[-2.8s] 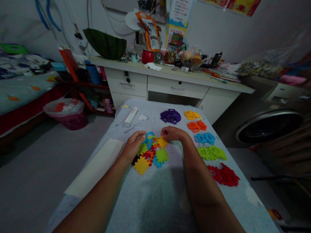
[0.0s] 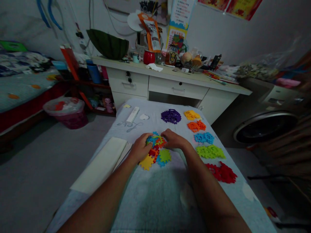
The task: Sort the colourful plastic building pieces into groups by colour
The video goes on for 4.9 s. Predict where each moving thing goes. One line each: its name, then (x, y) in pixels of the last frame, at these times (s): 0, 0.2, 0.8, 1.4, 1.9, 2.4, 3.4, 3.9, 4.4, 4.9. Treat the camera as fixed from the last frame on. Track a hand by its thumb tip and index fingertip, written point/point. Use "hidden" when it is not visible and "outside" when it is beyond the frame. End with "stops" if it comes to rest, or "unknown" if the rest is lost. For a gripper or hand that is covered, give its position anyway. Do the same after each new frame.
orange frame building piece: (161, 142) (162, 141) (166, 136) (166, 134) (166, 133) (198, 120) (193, 125) hidden hidden hidden
green frame building piece: (157, 140) (157, 140) (157, 140) (157, 140) (157, 140) (157, 140) (157, 140) (163, 142) (172, 144) (213, 151)
left hand: (151, 143)/(154, 136) (151, 144)/(155, 137) (153, 145)/(157, 138) (157, 146)/(159, 140) (157, 146)/(159, 140) (157, 146)/(159, 140) (157, 146)/(158, 140) (157, 146)/(158, 140) (157, 146)/(158, 140) (156, 142)/(157, 139)
right hand: (164, 147)/(161, 138) (165, 146)/(162, 138) (168, 140)/(163, 134) (166, 136)/(163, 132) (167, 133)/(163, 132) (199, 120)/(199, 118) (194, 129)/(191, 128) (167, 141)/(165, 135) (173, 141)/(171, 138) (210, 145)/(208, 144)

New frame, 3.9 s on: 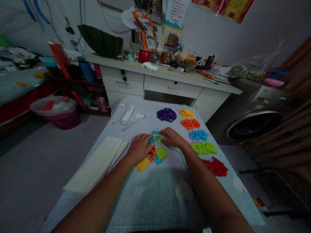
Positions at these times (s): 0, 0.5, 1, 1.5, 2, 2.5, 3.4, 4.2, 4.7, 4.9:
green frame building piece: (158, 138) (166, 140) (205, 146) (201, 150) hidden hidden hidden hidden hidden hidden
blue frame building piece: (155, 135) (155, 135) (155, 135) (155, 135) (155, 135) (157, 135) (172, 134) (195, 133) hidden hidden
left hand: (153, 144)/(153, 138) (153, 144)/(153, 138) (151, 140)/(152, 137) (146, 139)/(148, 135) (153, 147)/(152, 140) (154, 149)/(154, 143) (154, 149)/(153, 143) (153, 149)/(153, 143) (153, 146)/(153, 143) (152, 146)/(153, 143)
right hand: (163, 138)/(161, 133) (169, 139)/(166, 136) (203, 141)/(202, 141) (200, 143)/(199, 141) (161, 142)/(159, 135) (158, 140)/(158, 137) (172, 138)/(173, 131) (197, 136)/(194, 131) (163, 163)/(159, 149) (162, 160)/(159, 149)

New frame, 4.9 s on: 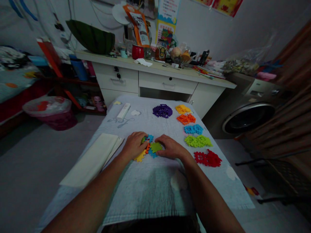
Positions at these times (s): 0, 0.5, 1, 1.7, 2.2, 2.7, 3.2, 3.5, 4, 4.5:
green square building piece: (156, 147) (163, 141) (167, 140) (201, 138) hidden hidden hidden hidden hidden hidden
blue square building piece: (153, 153) (153, 153) (153, 153) (153, 153) (153, 153) (157, 148) (162, 139) (162, 138) (188, 126) (197, 126)
right hand: (157, 154)/(155, 144) (165, 137)/(165, 139) (167, 144)/(167, 136) (201, 142)/(202, 136) (168, 146)/(166, 139) (159, 155)/(156, 146) (165, 138)/(165, 133) (161, 144)/(164, 135) (189, 130)/(187, 124) (198, 128)/(196, 124)

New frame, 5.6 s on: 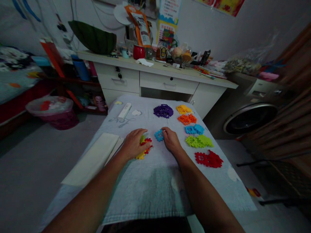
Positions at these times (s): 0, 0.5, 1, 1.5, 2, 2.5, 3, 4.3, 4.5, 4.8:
blue toothed building piece: (159, 135) (161, 136) (187, 127) hidden hidden hidden hidden hidden hidden hidden
orange frame building piece: (147, 148) (147, 148) (147, 148) (147, 148) (150, 138) (153, 138) (165, 128) hidden hidden hidden
green square building piece: (143, 138) (143, 139) (146, 135) (149, 132) (145, 133) (146, 135) stops
yellow square building piece: (141, 155) (141, 150) (144, 142) (145, 138) (141, 136) (142, 139) (142, 138) (141, 138) (142, 139) hidden
left hand: (151, 143)/(149, 132) (140, 158)/(146, 135) (146, 149)/(147, 133) (148, 143)/(148, 130) (144, 140)/(145, 129) (142, 143)/(147, 131) (142, 141)/(146, 133) (143, 139)/(145, 131) (144, 142)/(146, 131) (144, 144)/(148, 133)
right hand: (163, 132)/(160, 130) (161, 141)/(162, 133) (189, 129)/(186, 124) (186, 131)/(183, 125) (152, 144)/(151, 136) (152, 143)/(152, 135) (168, 132)/(165, 126) (163, 132)/(163, 128) (153, 143)/(153, 133) (156, 142)/(153, 135)

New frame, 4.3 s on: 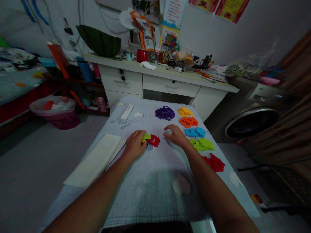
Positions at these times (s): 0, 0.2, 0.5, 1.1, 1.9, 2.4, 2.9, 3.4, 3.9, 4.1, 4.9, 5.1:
red frame building piece: (153, 140) (154, 139) (157, 139) (168, 137) (210, 165) hidden hidden hidden hidden hidden hidden hidden
red window building piece: (155, 142) (155, 142) (155, 142) (155, 142) (155, 142) (155, 142) (159, 142) (176, 154) (205, 162) (204, 162) hidden hidden
green square building piece: (147, 137) (148, 136) (148, 137) (147, 137) (147, 138) (147, 138) (149, 138) (150, 139) (151, 139) (151, 139) (153, 140) (155, 140)
left hand: (144, 141)/(147, 133) (145, 144)/(148, 133) (145, 146)/(149, 135) (148, 143)/(149, 135) (148, 145)/(148, 136) (149, 144)/(146, 133) (148, 144)/(147, 134) (150, 146)/(148, 135) (150, 146)/(149, 136) (151, 146)/(149, 136) (148, 149)/(151, 133) (148, 149)/(152, 133)
right hand: (165, 134)/(164, 130) (154, 145)/(155, 135) (157, 144)/(154, 137) (168, 143)/(163, 131) (212, 169)/(200, 158) (167, 154)/(164, 142) (159, 147)/(158, 139) (177, 158)/(173, 149) (212, 171)/(206, 159) (215, 171)/(207, 158) (163, 150)/(158, 139) (158, 147)/(153, 133)

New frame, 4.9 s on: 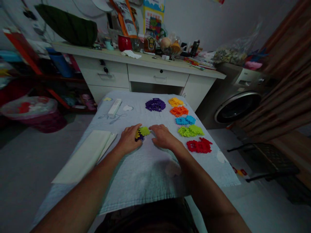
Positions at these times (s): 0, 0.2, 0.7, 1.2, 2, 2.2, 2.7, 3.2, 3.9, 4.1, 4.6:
green square building piece: (144, 131) (146, 131) (147, 131) (159, 127) (181, 131) hidden hidden hidden hidden hidden hidden
purple square building piece: (140, 137) (141, 137) (140, 135) (142, 135) (144, 134) (145, 134) (147, 133) (149, 130) (152, 129) (153, 128) (150, 104)
right hand: (154, 139)/(148, 129) (149, 137)/(143, 124) (147, 136)/(146, 126) (162, 132)/(158, 122) (182, 134)/(178, 125) (166, 137)/(162, 126) (149, 140)/(144, 126) (152, 130)/(150, 133) (151, 133)/(152, 126) (154, 132)/(152, 125) (152, 107)/(150, 103)

